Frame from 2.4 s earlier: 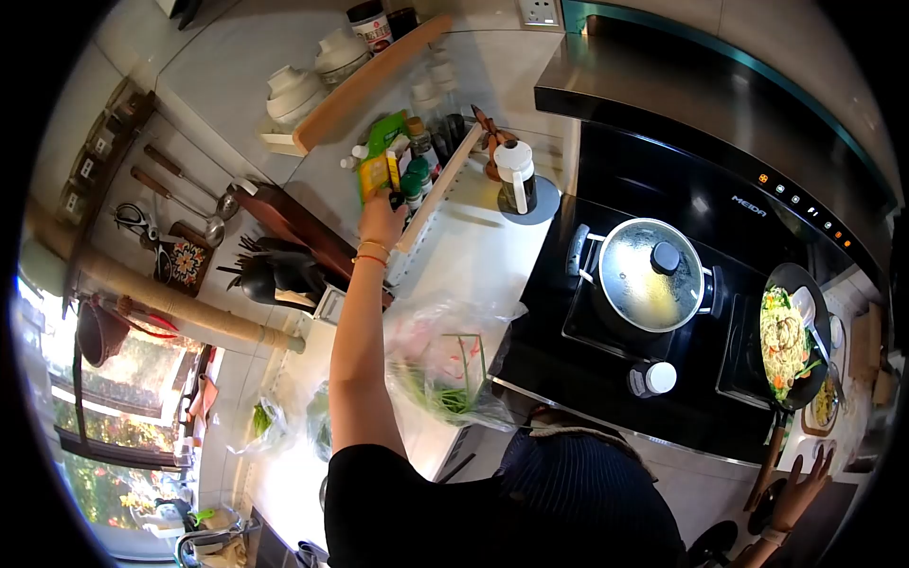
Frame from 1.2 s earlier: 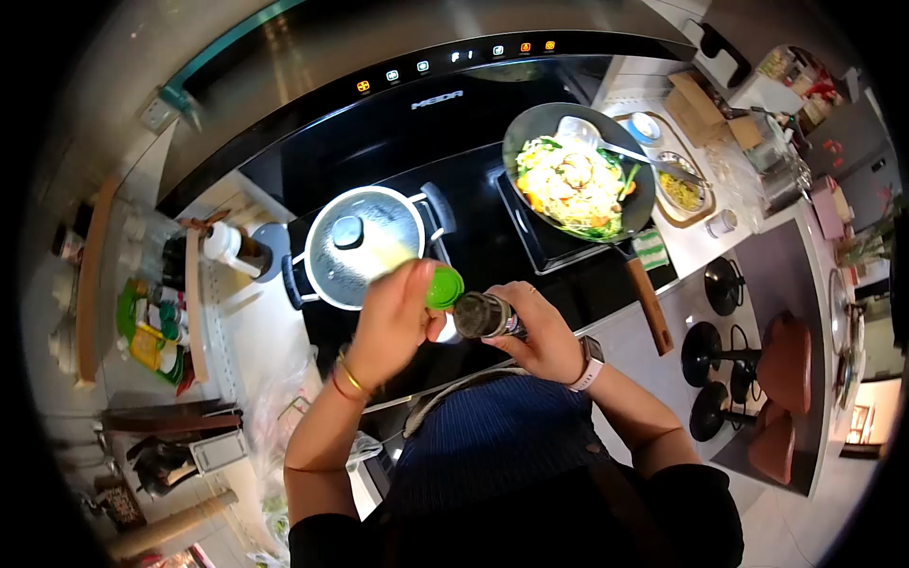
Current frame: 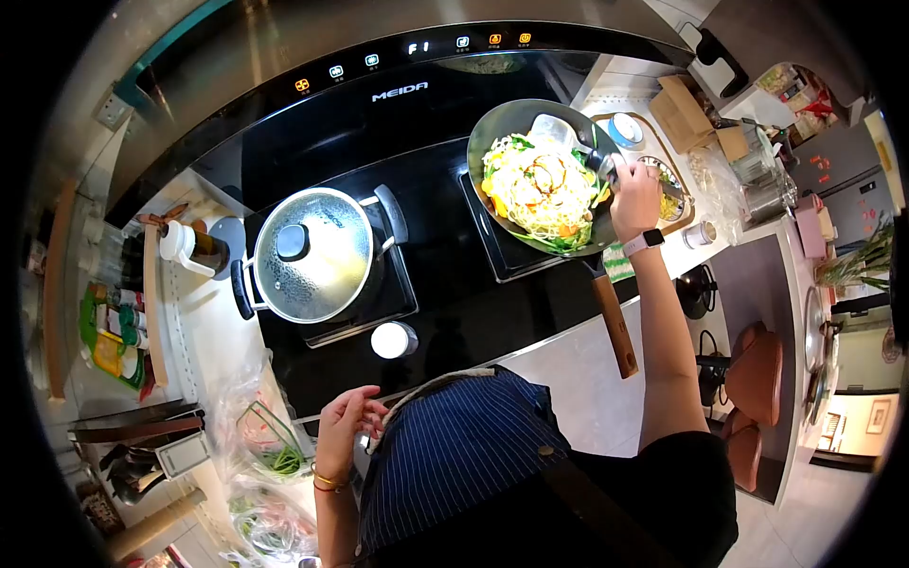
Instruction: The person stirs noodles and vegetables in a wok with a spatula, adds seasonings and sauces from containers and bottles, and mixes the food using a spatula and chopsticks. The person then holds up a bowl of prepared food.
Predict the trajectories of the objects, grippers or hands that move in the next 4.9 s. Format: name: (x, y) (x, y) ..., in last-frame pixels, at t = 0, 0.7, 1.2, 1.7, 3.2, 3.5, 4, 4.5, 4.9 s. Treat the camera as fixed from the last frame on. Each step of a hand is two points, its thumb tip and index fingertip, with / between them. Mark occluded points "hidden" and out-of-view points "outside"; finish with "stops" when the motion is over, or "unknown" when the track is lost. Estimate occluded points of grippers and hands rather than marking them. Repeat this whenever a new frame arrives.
small spice jar with green flip cap: (614, 170) (623, 165) (626, 189) (417, 302) (592, 182) (394, 328) (262, 422) (129, 372) (131, 377)
right hand: (625, 183)/(619, 155) (634, 183)/(632, 154) (633, 213)/(637, 180) (434, 319)/(417, 281) (596, 204)/(600, 173) (406, 355)/(395, 307) (277, 441)/(258, 403) (289, 429)/(268, 388) (343, 414)/(331, 379)

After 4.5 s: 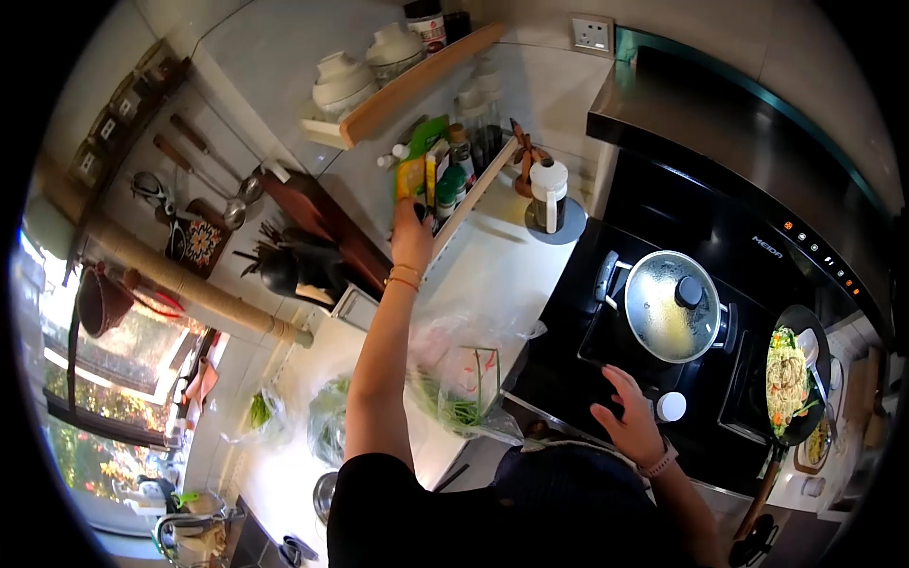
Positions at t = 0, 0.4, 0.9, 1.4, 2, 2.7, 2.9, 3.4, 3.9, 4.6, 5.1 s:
white-labelled seasoning container with black lid: (426, 26) (426, 26) (427, 30) (712, 367) (700, 477) (754, 500) (754, 504) (770, 499) (807, 453) (825, 445) (834, 445)
left hand: (431, 218)/(415, 200) (438, 215)/(429, 205) (444, 8)/outside (711, 395)/(745, 333) (704, 472)/(718, 446) (765, 515)/(798, 473) (771, 520)/(798, 486) (775, 513)/(797, 490) (810, 395)/(821, 408) (817, 395)/(830, 402) (824, 354)/(831, 372)
right hand: (595, 410)/(609, 368) (637, 431)/(648, 401) (665, 450)/(683, 427) (690, 406)/(746, 374) (690, 482)/(707, 480) (740, 501)/(770, 479) (739, 509)/(768, 481) (757, 507)/(788, 474) (818, 459)/(810, 456) (836, 446)/(827, 451) (845, 448)/(834, 447)

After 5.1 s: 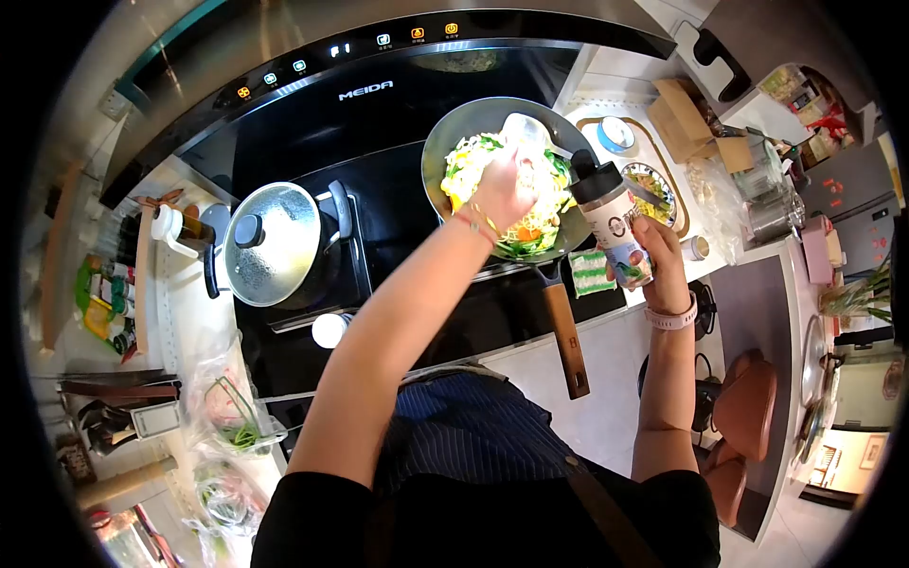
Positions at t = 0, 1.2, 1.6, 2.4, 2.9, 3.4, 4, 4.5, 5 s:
white-labelled seasoning container with black lid: (615, 224) (607, 215) (615, 214) (532, 206) (534, 160) (597, 187) (409, 242) (96, 317) hidden
left hand: (506, 131)/(548, 139) (530, 156)/(561, 159) (538, 132)/(550, 111) (477, 78)/(543, 103) (516, 15)/(553, 50) (535, 169)/(557, 140) (349, 213)/(365, 197) (104, 326)/(78, 297) unknown
right hand: (638, 220)/(616, 228) (619, 217)/(608, 223) (641, 212)/(614, 214) (560, 206)/(529, 204) (566, 166)/(532, 149) (624, 200)/(593, 175) (430, 270)/(410, 210) (201, 372)/(179, 297) (333, 372)/(352, 322)

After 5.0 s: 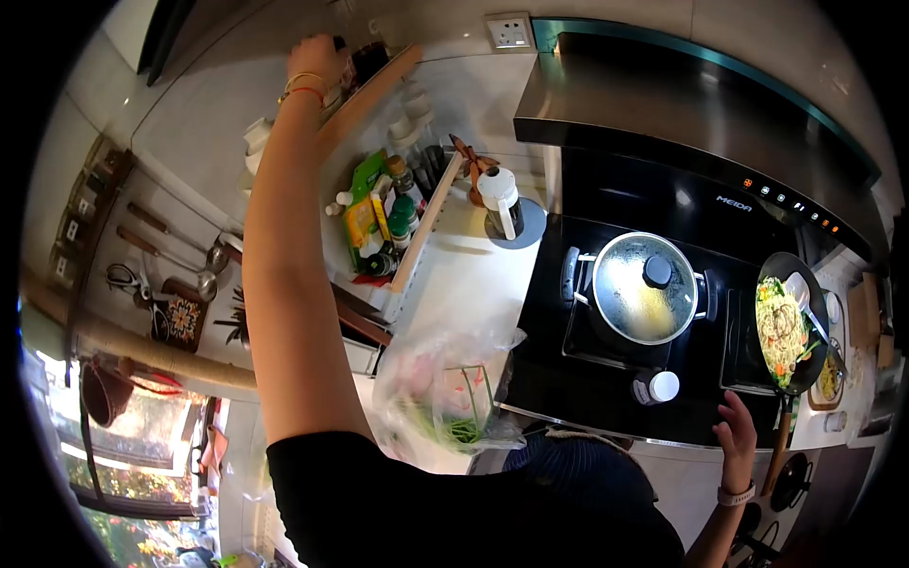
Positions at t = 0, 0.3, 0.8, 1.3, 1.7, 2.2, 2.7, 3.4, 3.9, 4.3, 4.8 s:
glass soy sauce bottle with beige cap: (426, 139) (426, 139) (426, 139) (428, 146) (437, 128) (508, 249) (714, 371) (785, 344) stops
metal spatula: (811, 318) (811, 318) (811, 318) (811, 318) (811, 318) (811, 318) (811, 318) (833, 340) (822, 372) (817, 375) (816, 378)
left hand: (343, 53)/(327, 42) (391, 46)/(373, 45) (420, 142)/(380, 118) (438, 110)/(419, 100) (443, 95)/(423, 73) (496, 227)/(478, 150) (716, 442)/(722, 361) (786, 377)/(796, 325) (788, 366)/(799, 323) stops
right hand: (721, 423)/(732, 392) (715, 426)/(726, 401) (716, 443)/(723, 424) (708, 460)/(719, 444) (703, 443)/(712, 424) (550, 363)/(586, 293) (731, 425)/(755, 351) (844, 388)/(845, 385) (844, 417)/(841, 406) stops

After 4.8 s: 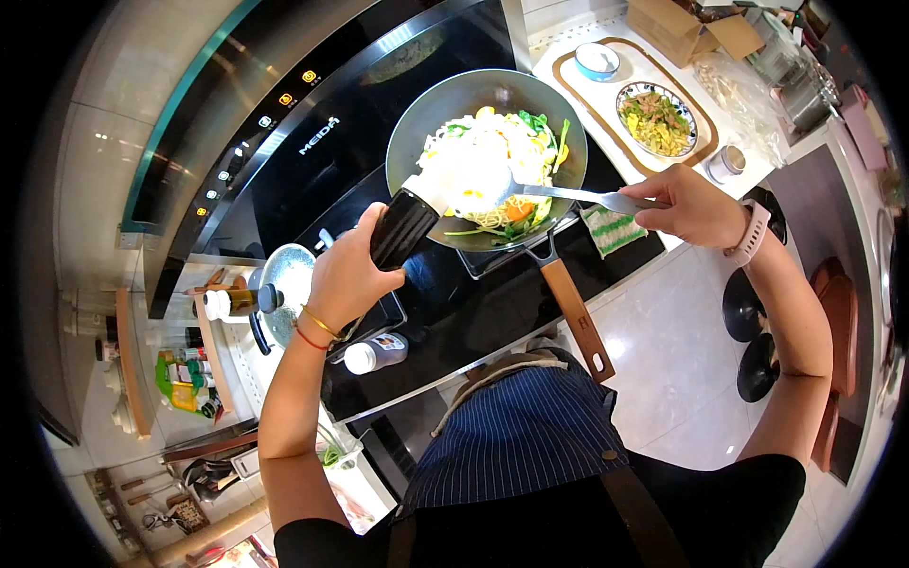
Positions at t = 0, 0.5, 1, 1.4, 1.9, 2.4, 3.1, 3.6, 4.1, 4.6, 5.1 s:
glass soy sauce bottle with beige cap: (405, 226) (403, 226) (408, 231) (419, 235) (339, 295) (235, 424) (183, 397) (149, 325) (151, 332) (147, 337) hidden
glass dark soy sauce bottle with beige cap: (103, 325) (103, 325) (103, 325) (103, 325) (103, 325) (103, 325) (103, 325) (103, 325) (103, 325) (95, 322) (122, 410)
metal spatula: (554, 192) (550, 194) (550, 200) (517, 174) (526, 153) (538, 123) hidden hidden hidden hidden hidden
left hand: (400, 270)/(384, 213) (395, 270)/(384, 213) (400, 273)/(389, 218) (430, 279)/(398, 226) (379, 337)/(320, 291) (249, 431)/(223, 415) (214, 399)/(200, 385) (275, 446)/(266, 437) (291, 452)/(288, 444) (294, 454)/(292, 445) (212, 453)/(191, 452)
right hand: (641, 221)/(630, 201) (638, 220)/(627, 202) (642, 223)/(628, 203) (603, 191)/(585, 174) (633, 162)/(619, 154) (612, 143)/(594, 122) (192, 410)/(184, 387) (152, 325)/(154, 303) (152, 316)/(154, 312) (85, 336)/(84, 305) (138, 430)/(117, 395)

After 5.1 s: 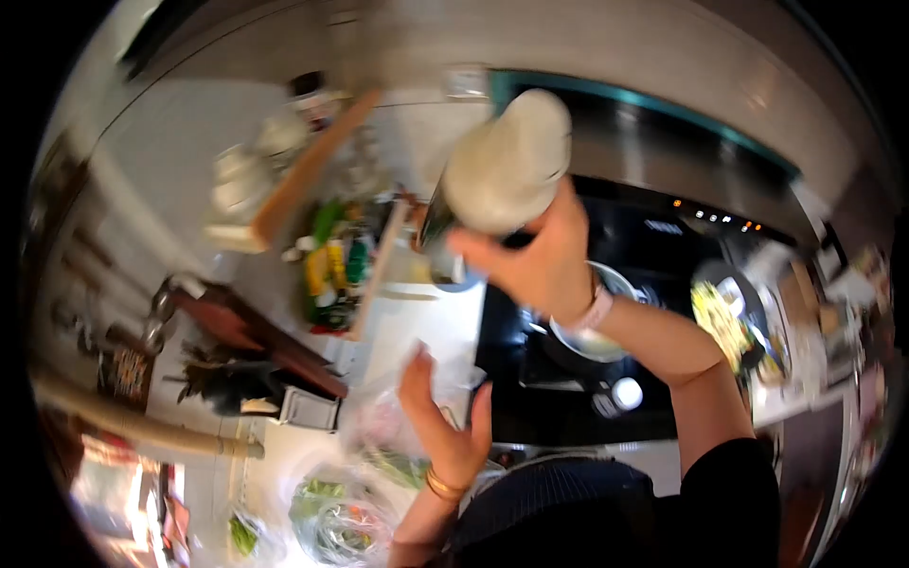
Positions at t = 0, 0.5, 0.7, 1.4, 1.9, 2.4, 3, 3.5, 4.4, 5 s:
glass dark soy sauce bottle with beige cap: (490, 185) (702, 361) (731, 347) (728, 355) (726, 352) (726, 352) (727, 351) (728, 351) (723, 350) (691, 381)
metal spatula: hidden (766, 327) (757, 328) (793, 348) (792, 352) (790, 354) (789, 353) (789, 353) (788, 334) (790, 320)
left hand: (490, 391)/(439, 363) (699, 402)/(692, 350) (728, 388)/(728, 340) (736, 380)/(735, 340) (737, 377)/(733, 338) (738, 376)/(732, 338) (739, 375)/(734, 336) (741, 374)/(734, 337) (736, 386)/(730, 348) (726, 394)/(702, 364)
right hand: (453, 239)/(503, 161) (770, 356)/(784, 343) (772, 364)/(775, 353) (812, 374)/(810, 365) (809, 375)/(807, 368) (807, 376)/(805, 368) (807, 374)/(805, 368) (807, 373)/(805, 367) (809, 358)/(807, 352) (814, 347)/(811, 334)

